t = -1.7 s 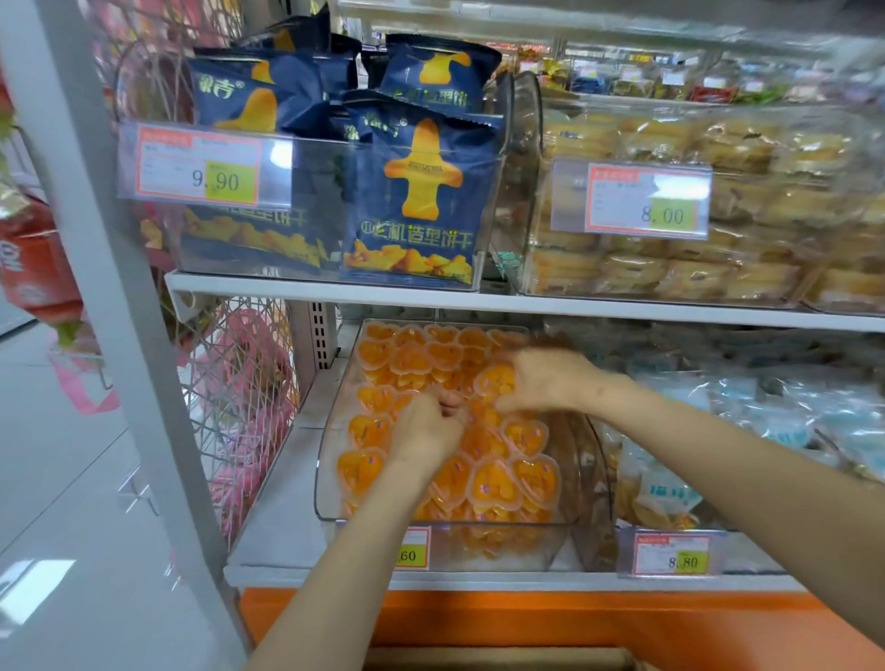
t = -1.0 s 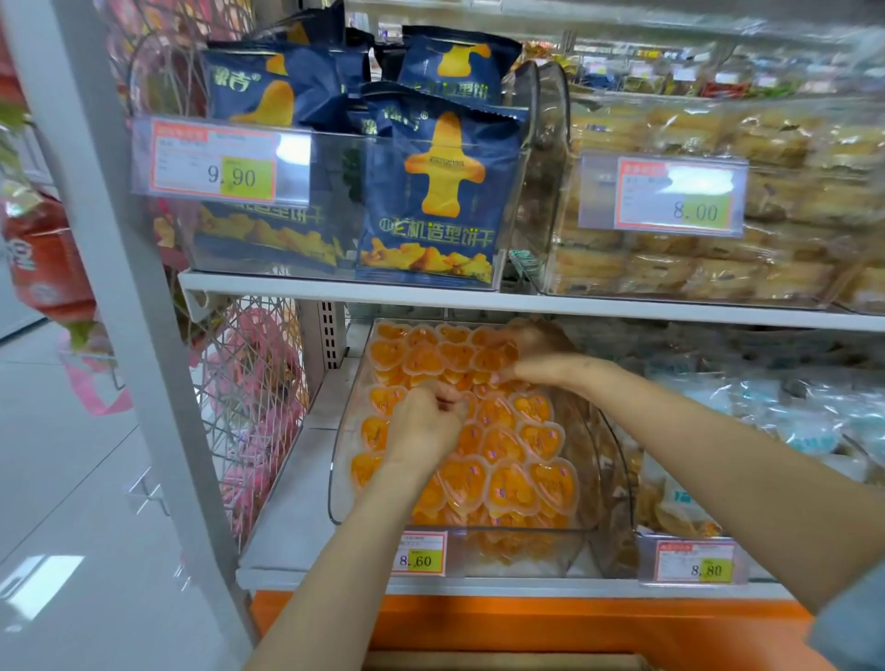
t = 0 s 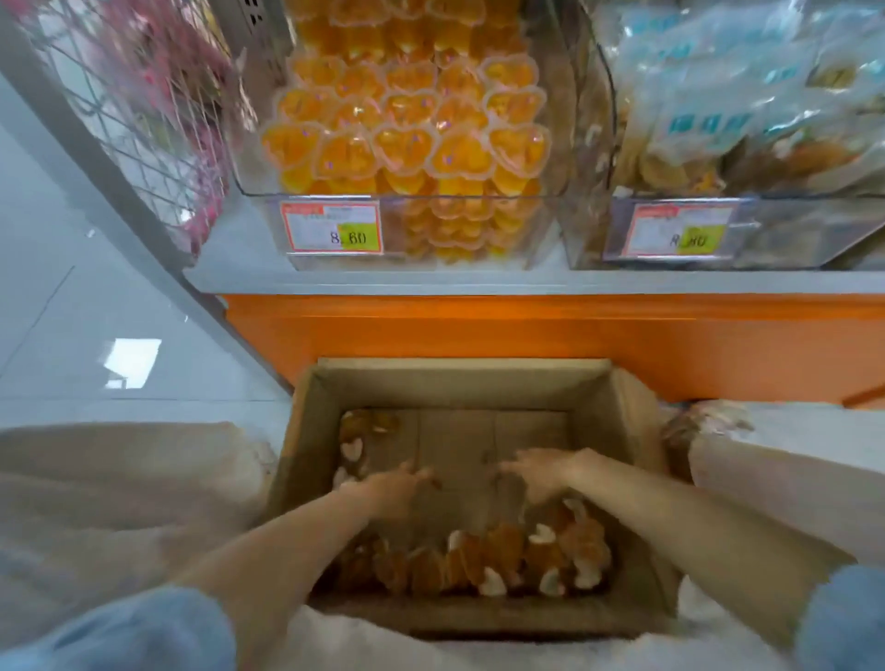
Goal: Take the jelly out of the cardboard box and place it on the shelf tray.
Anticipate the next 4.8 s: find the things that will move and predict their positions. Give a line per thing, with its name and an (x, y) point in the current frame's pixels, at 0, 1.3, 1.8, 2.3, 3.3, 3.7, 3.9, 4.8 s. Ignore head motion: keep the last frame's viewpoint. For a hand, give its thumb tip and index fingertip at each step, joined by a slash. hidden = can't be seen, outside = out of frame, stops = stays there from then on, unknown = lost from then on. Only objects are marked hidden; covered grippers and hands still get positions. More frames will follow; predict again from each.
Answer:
handful of orange jelly cups: hidden (455, 530) (447, 443) (424, 252) (392, 41) hidden hidden hidden
handful of orange jelly cups: hidden (510, 520) (538, 422) (609, 305) (534, 222) (506, 78) (486, 81) outside
left hand: (413, 513)/(436, 466) (455, 549)/(463, 511) (448, 443)/(473, 408) (432, 263)/(465, 185) (406, 80)/outside outside (475, 40)/(480, 6) outside
right hand: (516, 512)/(487, 469) (495, 496)/(497, 497) (515, 399)/(515, 404) (583, 282)/(602, 283) (510, 208)/(527, 210) (499, 58)/(515, 58) (467, 36)/(476, 33) outside

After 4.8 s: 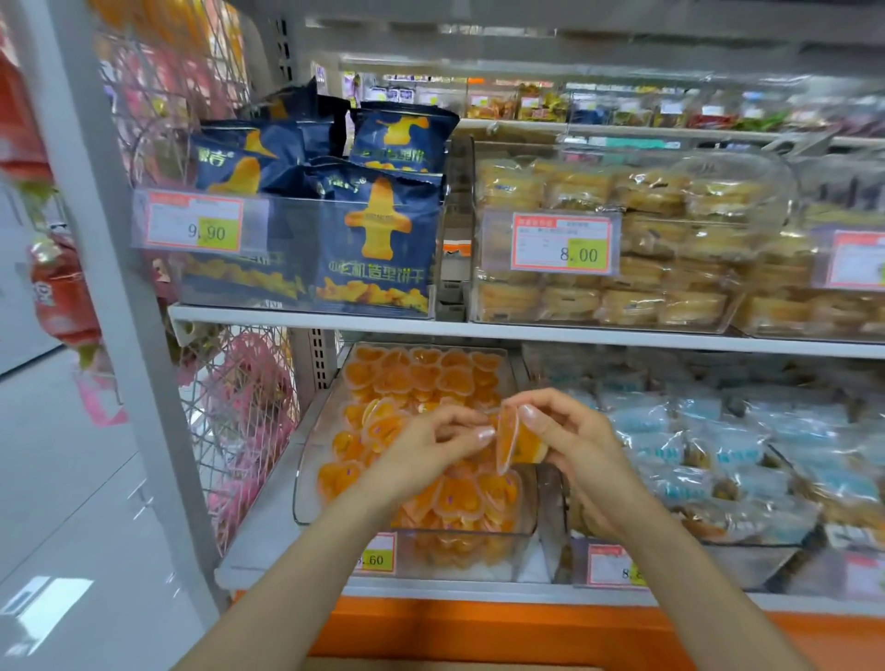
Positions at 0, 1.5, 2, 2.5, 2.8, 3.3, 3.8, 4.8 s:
heart-shaped orange jelly cup: hidden (454, 440) (454, 440) (454, 440) (454, 440) (454, 440) (454, 440) (479, 408)
left hand: (490, 431)/(496, 420) (415, 397)/(414, 396) (449, 377)/(436, 368) (456, 384)/(446, 371) (443, 390)/(439, 370) (448, 389)/(442, 369) (428, 382)/(417, 367) (472, 383)/(472, 393)
right hand: (515, 411)/(502, 406) (474, 400)/(487, 372) (470, 396)/(471, 362) (494, 396)/(493, 371) (479, 401)/(483, 375) (477, 397)/(483, 360) (477, 388)/(469, 366) (486, 432)/(472, 362)

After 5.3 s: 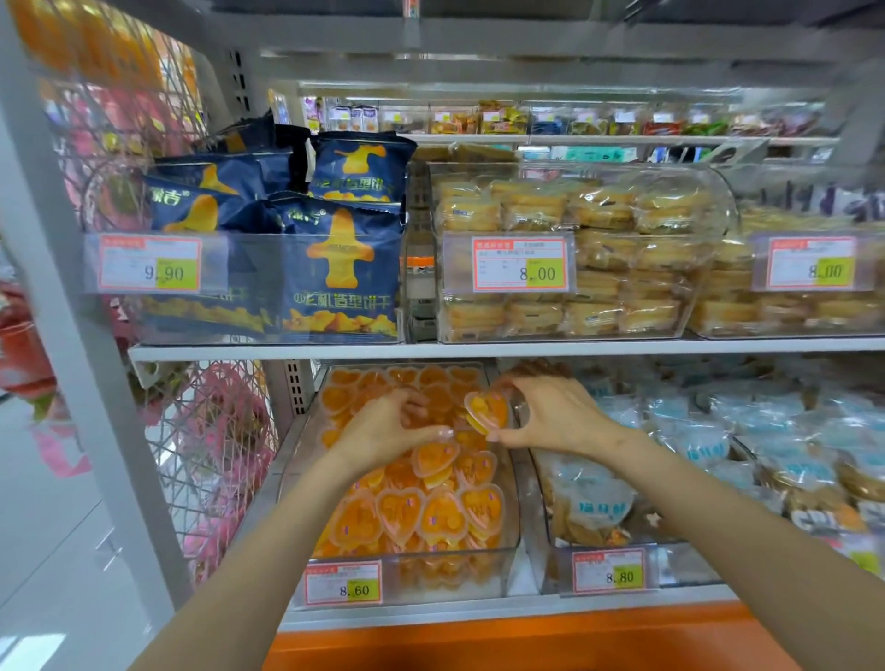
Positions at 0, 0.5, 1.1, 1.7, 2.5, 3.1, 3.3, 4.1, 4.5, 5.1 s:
heart-shaped orange jelly cup: (434, 458) (426, 437) (421, 430) (435, 435) (434, 443) (448, 436) (453, 427) (434, 425) (432, 423) (471, 415)
left hand: (453, 431)/(429, 399) (436, 455)/(428, 406) (432, 445)/(418, 399) (436, 433)/(429, 421) (432, 428)/(424, 430) (432, 421)/(440, 424) (438, 416)/(439, 428) (381, 411)/(370, 420) (393, 414)/(391, 406) (426, 403)/(438, 380)
right hand: (482, 433)/(487, 379) (455, 428)/(479, 414) (456, 428)/(479, 404) (439, 439)/(434, 393) (434, 458)/(422, 400) (416, 450)/(448, 412) (427, 443)/(447, 404) (418, 445)/(420, 384) (430, 435)/(427, 387) (472, 425)/(459, 397)

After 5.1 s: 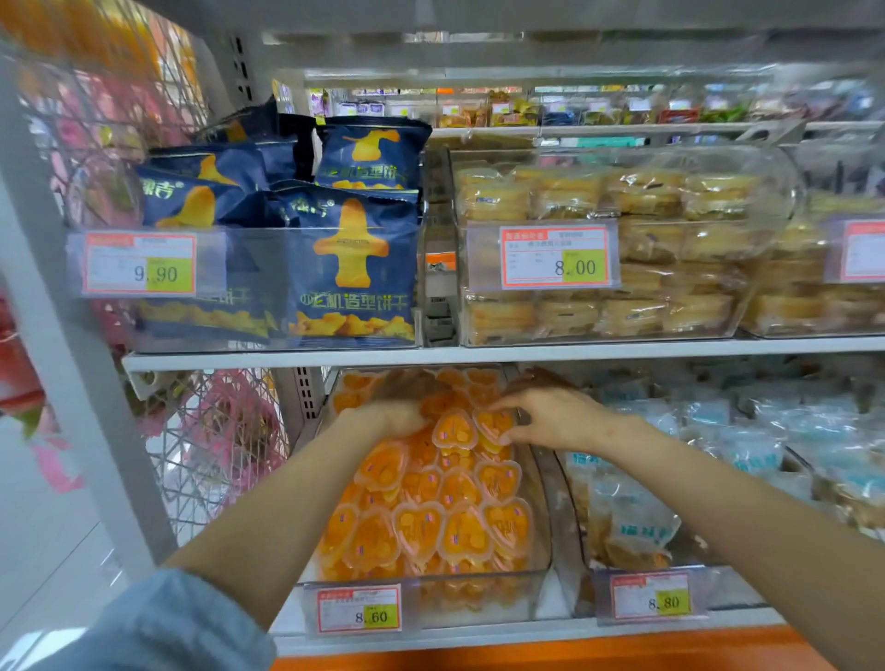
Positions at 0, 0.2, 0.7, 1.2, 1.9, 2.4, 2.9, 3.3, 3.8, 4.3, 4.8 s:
heart-shaped orange jelly cup: (383, 465) (383, 465) (383, 465) (383, 465) (383, 465) (384, 463) (464, 456) (462, 481) (465, 480) (463, 481) (459, 476)
heart-shaped orange jelly cup: hidden hidden hidden hidden (344, 440) (352, 438) (347, 438) (379, 456) (396, 440) (415, 432) (419, 433)
left hand: (444, 408)/(455, 384) (444, 407)/(454, 388) (439, 402)/(450, 379) (453, 440)/(455, 403) (355, 450)/(367, 426) (377, 437)/(354, 433) (336, 417)/(345, 420) (383, 490)/(384, 443) (415, 454)/(398, 437) (434, 434)/(423, 448) (398, 430)/(378, 432)
right hand: (494, 433)/(479, 402) (491, 448)/(481, 406) (487, 443)/(480, 401) (487, 446)/(482, 403) (417, 456)/(414, 411) (371, 488)/(396, 426) (445, 483)/(452, 425) (441, 508)/(449, 447) (448, 513)/(454, 440) (448, 514)/(454, 443) (444, 503)/(446, 443)

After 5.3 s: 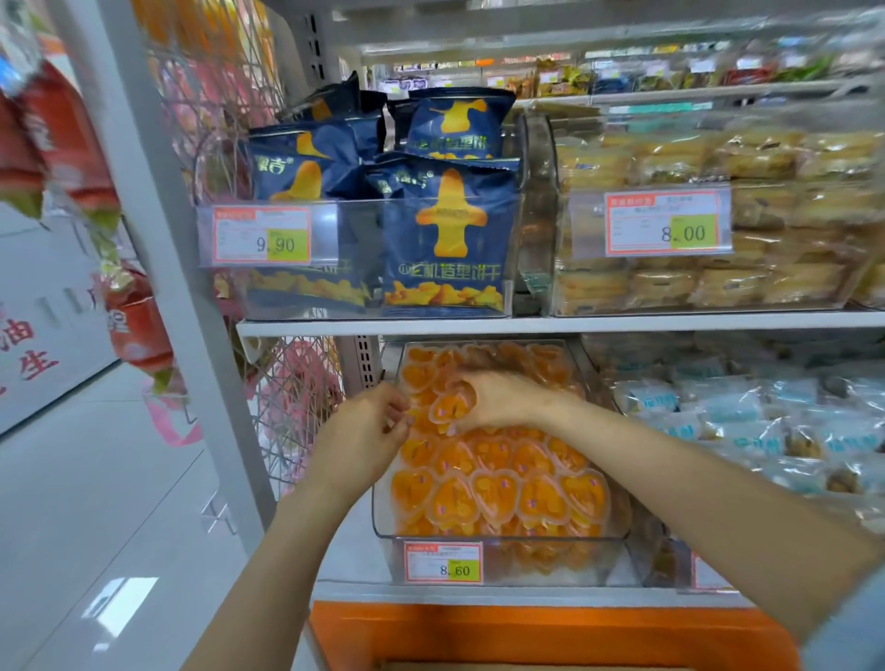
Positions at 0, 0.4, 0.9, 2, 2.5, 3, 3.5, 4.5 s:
handful of orange jelly cups with white tips: hidden hidden hidden outside outside outside (546, 572) (539, 457)
handful of orange jelly cups with white tips: hidden hidden hidden outside outside outside outside (588, 433)
left hand: (409, 411)/(407, 401) (418, 416)/(415, 402) (532, 638)/(544, 625) outside outside outside (528, 602)/(591, 533) (598, 500)/(551, 437)
right hand: (443, 431)/(435, 379) (445, 424)/(437, 372) (600, 655)/(573, 612) outside outside outside outside/(643, 613) (562, 440)/(557, 388)

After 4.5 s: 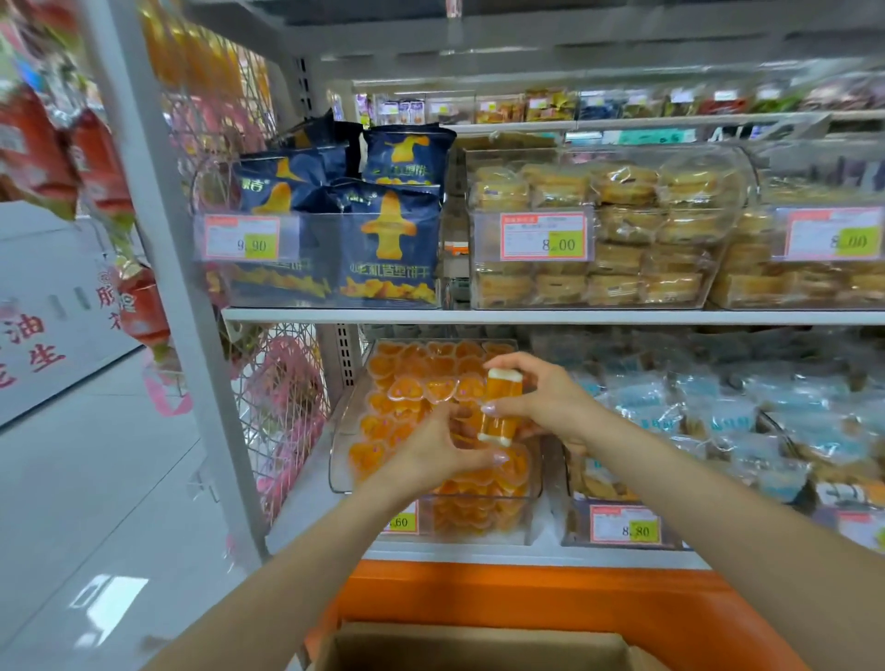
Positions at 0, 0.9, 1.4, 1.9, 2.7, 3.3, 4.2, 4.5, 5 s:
handful of orange jelly cups with white tips: (501, 405) (494, 438) (497, 431) hidden hidden hidden (494, 437) hidden hidden
heart-shaped orange jelly cup: hidden (402, 399) (366, 399) (421, 406) (418, 424) (371, 381) stops
heart-shaped orange jelly cup: hidden hidden hidden hidden hidden hidden hidden (423, 417) (401, 393)
left hand: (506, 459)/(479, 412) (422, 425)/(405, 386) (386, 419)/(363, 375) (422, 439)/(416, 389) (398, 409)/(411, 404) (338, 399)/(339, 386) (389, 413)/(389, 404) (448, 429)/(427, 409) (404, 392)/(387, 391)
right hand: (478, 409)/(479, 369) (476, 448)/(480, 407) (476, 416)/(472, 395) (432, 432)/(430, 381) (415, 464)/(415, 402) (356, 405)/(371, 364) (419, 409)/(407, 381) (446, 426)/(424, 408) (405, 429)/(411, 368)

